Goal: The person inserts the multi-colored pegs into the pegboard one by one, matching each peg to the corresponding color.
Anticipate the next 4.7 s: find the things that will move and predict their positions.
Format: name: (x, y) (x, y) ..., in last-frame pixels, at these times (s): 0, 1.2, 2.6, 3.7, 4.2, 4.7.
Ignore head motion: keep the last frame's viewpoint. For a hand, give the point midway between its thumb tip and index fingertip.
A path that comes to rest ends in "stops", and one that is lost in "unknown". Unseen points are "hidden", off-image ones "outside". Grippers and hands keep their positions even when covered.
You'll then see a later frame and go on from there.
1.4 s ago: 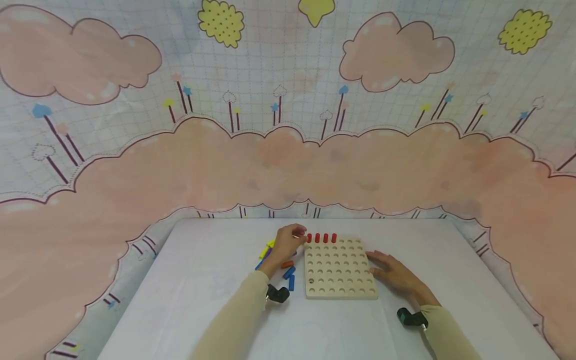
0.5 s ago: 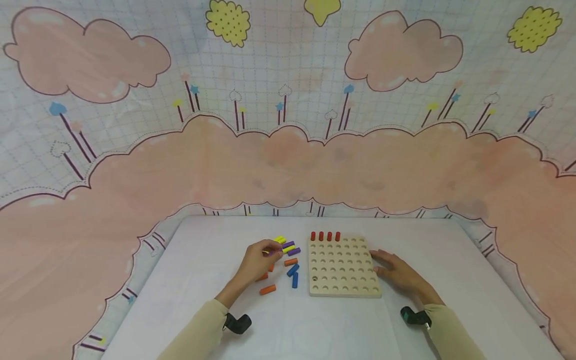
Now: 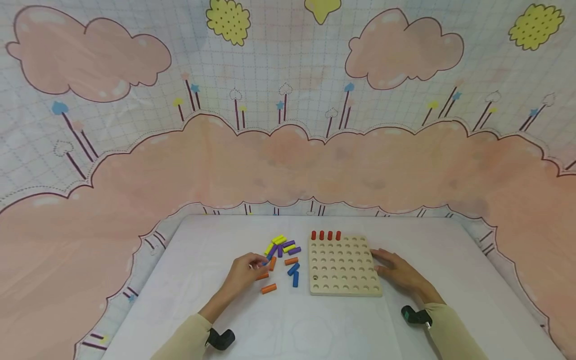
orange peg: (263, 276) (259, 275) (291, 244) (322, 235) (330, 236) (338, 238)
left hand: (262, 265) (256, 274) (287, 245) (318, 237) (325, 237) (333, 239)

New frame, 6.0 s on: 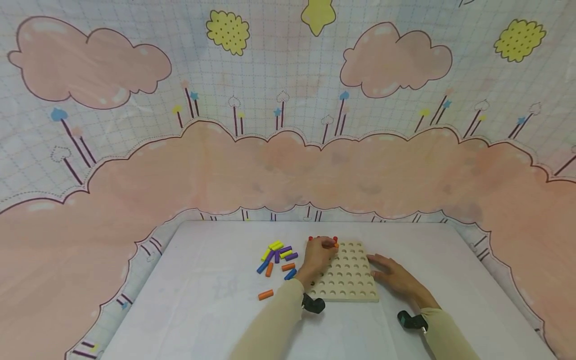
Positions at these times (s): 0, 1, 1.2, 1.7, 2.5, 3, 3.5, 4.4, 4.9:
orange peg: (265, 295) (265, 295) (265, 295) (265, 295) (267, 292) (267, 291) (265, 284) (278, 261) (290, 249)
left hand: (330, 245) (296, 245) (287, 250) (271, 265) (264, 290) (264, 292) (262, 284) (275, 262) (288, 250)

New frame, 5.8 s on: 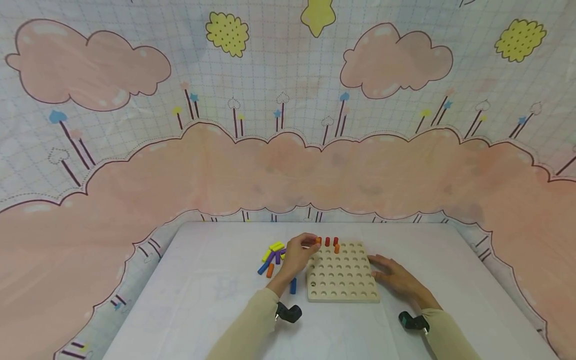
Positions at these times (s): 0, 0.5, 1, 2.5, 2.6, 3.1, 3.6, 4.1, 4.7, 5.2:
orange peg: (318, 241) (324, 243) (327, 244) (328, 249) stops
left hand: (313, 241) (320, 242) (323, 244) (311, 242) (308, 241) (296, 247) (284, 257) (282, 264) stops

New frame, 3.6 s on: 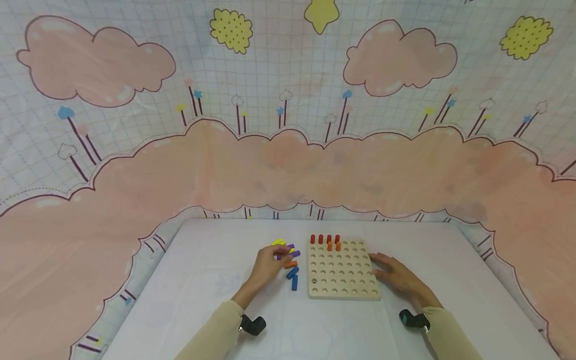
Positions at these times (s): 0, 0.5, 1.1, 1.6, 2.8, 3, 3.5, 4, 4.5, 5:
orange peg: (291, 265) (291, 265) (291, 264) (290, 259) (299, 246) (303, 245) (311, 241) (317, 242) (321, 242) (322, 243)
left hand: (286, 254) (283, 261) (283, 265) (281, 260) (292, 244) (296, 242) (306, 238) (312, 241) (317, 243) (318, 242)

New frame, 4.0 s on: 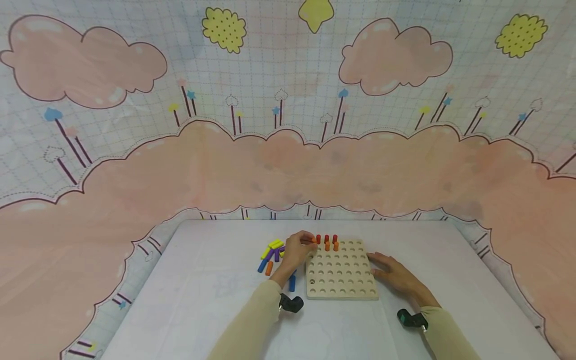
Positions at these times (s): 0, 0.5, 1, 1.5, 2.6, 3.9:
left hand: (310, 241) (315, 242) (315, 242) (314, 242) (283, 247) (265, 264)

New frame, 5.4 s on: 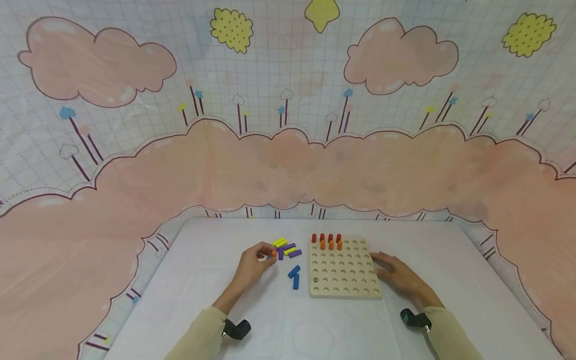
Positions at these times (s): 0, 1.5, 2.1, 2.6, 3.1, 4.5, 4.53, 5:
orange peg: (274, 254) (305, 241) (312, 240) stops
left hand: (270, 255) (300, 240) (306, 241) (309, 240) (310, 241) (275, 245) (274, 246) (263, 254)

